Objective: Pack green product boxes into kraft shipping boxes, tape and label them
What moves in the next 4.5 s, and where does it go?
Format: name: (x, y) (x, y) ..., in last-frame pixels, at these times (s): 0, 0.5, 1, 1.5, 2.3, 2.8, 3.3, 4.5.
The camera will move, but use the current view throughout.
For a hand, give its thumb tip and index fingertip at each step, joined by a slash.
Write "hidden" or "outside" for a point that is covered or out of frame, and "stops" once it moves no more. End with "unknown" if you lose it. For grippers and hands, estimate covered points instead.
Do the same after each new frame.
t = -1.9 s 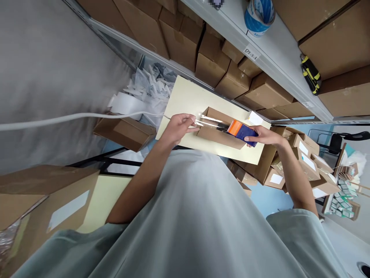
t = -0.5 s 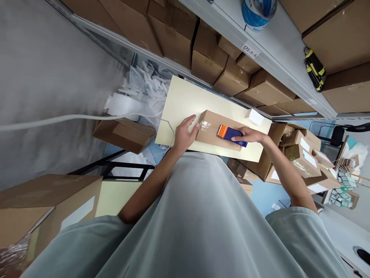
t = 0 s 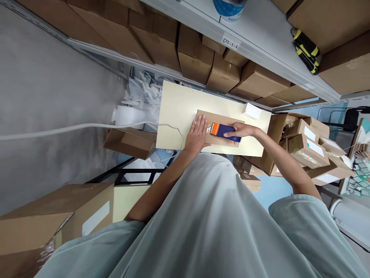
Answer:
orange and blue tape dispenser: (225, 132) (250, 135) (269, 137) (270, 136) (254, 137) (277, 110) (279, 32) (284, 43)
left hand: (214, 144)/(208, 118) (217, 142)/(207, 119) (218, 140)/(206, 119) (218, 140)/(205, 118) (230, 145)/(218, 121) (263, 129)/(260, 94) (273, 94)/(258, 49) (207, 123)/(194, 116)
right hand: (222, 138)/(229, 138) (243, 142)/(247, 141) (266, 142)/(264, 143) (263, 141)/(265, 142) (248, 142)/(247, 141) (267, 115)/(271, 112) (272, 42)/(277, 39) (238, 129)/(244, 124)

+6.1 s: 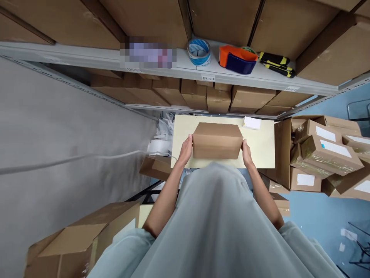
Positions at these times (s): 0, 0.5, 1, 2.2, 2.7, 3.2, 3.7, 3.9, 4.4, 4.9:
kraft shipping box: (217, 141) (218, 145) (218, 145) (222, 133) (224, 139) stops
left hand: (190, 135)/(197, 138) (197, 153)/(197, 145) (201, 148)/(195, 147) (204, 133)/(198, 129) (202, 146)/(203, 145) (207, 153)/(205, 151) (216, 136)/(203, 130) (214, 137)/(203, 134) (234, 134)/(223, 120) (243, 128)/(240, 120)
right hand: (244, 139)/(235, 139) (236, 154)/(233, 147) (236, 151)/(233, 148) (242, 135)/(241, 129) (244, 153)/(242, 151) (241, 157)/(238, 156) (237, 144)/(242, 136) (231, 144)/(242, 137) (254, 132)/(253, 128) (242, 127)/(239, 126)

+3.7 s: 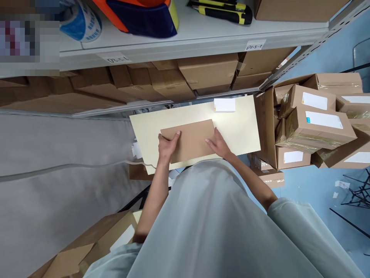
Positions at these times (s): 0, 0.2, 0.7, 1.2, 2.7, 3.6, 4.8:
white shipping label: hidden hidden hidden hidden (239, 109) (243, 106) (187, 150)
left hand: (180, 133)/(163, 129) (177, 136)/(166, 133) (200, 127)/(181, 112) (213, 115)/(209, 104) (225, 121)/(232, 105) (231, 120)/(232, 106) (174, 162)/(178, 161)
right hand: (206, 139)/(215, 125) (199, 141)/(214, 127) (227, 118)/(227, 112) (216, 112)/(212, 111) (245, 116)/(244, 118) (251, 108)/(251, 113) (197, 144)/(201, 130)

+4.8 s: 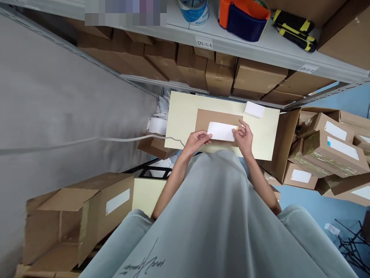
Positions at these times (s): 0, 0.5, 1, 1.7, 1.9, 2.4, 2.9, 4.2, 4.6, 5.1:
white shipping label: (223, 131) (210, 128) (210, 132) (200, 128) (199, 127) (178, 133) (187, 143) (190, 130) (185, 127) (196, 124)
left hand: (214, 135)/(211, 138) (215, 146)/(212, 142) (194, 144)/(197, 143) (180, 145)/(181, 144) (179, 145)/(180, 144) (181, 142)/(182, 143) (184, 146)/(184, 147) (153, 107)/(148, 99) (183, 130)/(186, 130) (185, 134)/(187, 137)
right hand: (232, 129)/(236, 120) (213, 121)/(217, 118) (212, 127)/(214, 127) (204, 124)/(207, 120) (203, 122)/(207, 120) (193, 132)/(200, 129) (189, 141)/(192, 145) (195, 134)/(199, 137) (193, 137)/(192, 140) (201, 145)/(199, 147)

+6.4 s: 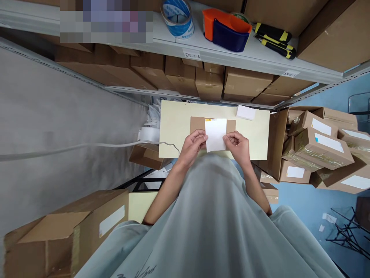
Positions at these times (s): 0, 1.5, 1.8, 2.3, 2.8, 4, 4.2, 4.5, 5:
left hand: (209, 136)/(205, 137) (206, 133)/(206, 136) (205, 133)/(206, 136) (205, 133)/(207, 135) (206, 131)/(205, 135) (208, 144)/(204, 137) (211, 130)/(204, 136) (209, 127)/(205, 134) (211, 132)/(206, 134)
right hand: (224, 136)/(224, 138) (220, 133)/(220, 135) (220, 133)/(219, 135) (221, 133)/(218, 136) (220, 133)/(219, 135) (217, 144)/(220, 139) (216, 131)/(221, 135) (217, 127)/(220, 133) (214, 127)/(220, 133)

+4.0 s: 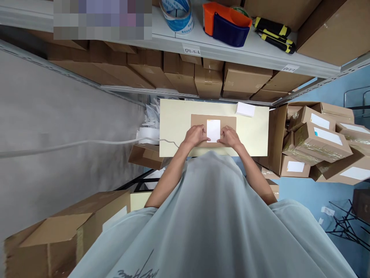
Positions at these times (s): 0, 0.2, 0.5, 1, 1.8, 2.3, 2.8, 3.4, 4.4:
kraft shipping box: (213, 131) (213, 131) (213, 131) (213, 131) (213, 131) (213, 131) (211, 137) (210, 133) (197, 124)
white shipping label: (213, 130) (213, 130) (214, 131) (213, 130) (213, 131) (213, 131) hidden hidden (199, 116)
left hand: (209, 141)/(205, 134) (212, 127)/(205, 133) (210, 124)/(206, 131) (212, 129)/(207, 131) (201, 129)/(201, 131) (194, 148)/(192, 137) (187, 130)/(186, 129) (188, 128)/(187, 128) (175, 128)/(176, 124)
right hand: (218, 141)/(221, 136) (216, 128)/(222, 132) (217, 124)/(220, 130) (215, 124)/(220, 130) (222, 131)/(222, 133) (227, 148)/(230, 138) (231, 132)/(231, 129) (229, 130)/(230, 127) (221, 134)/(221, 130)

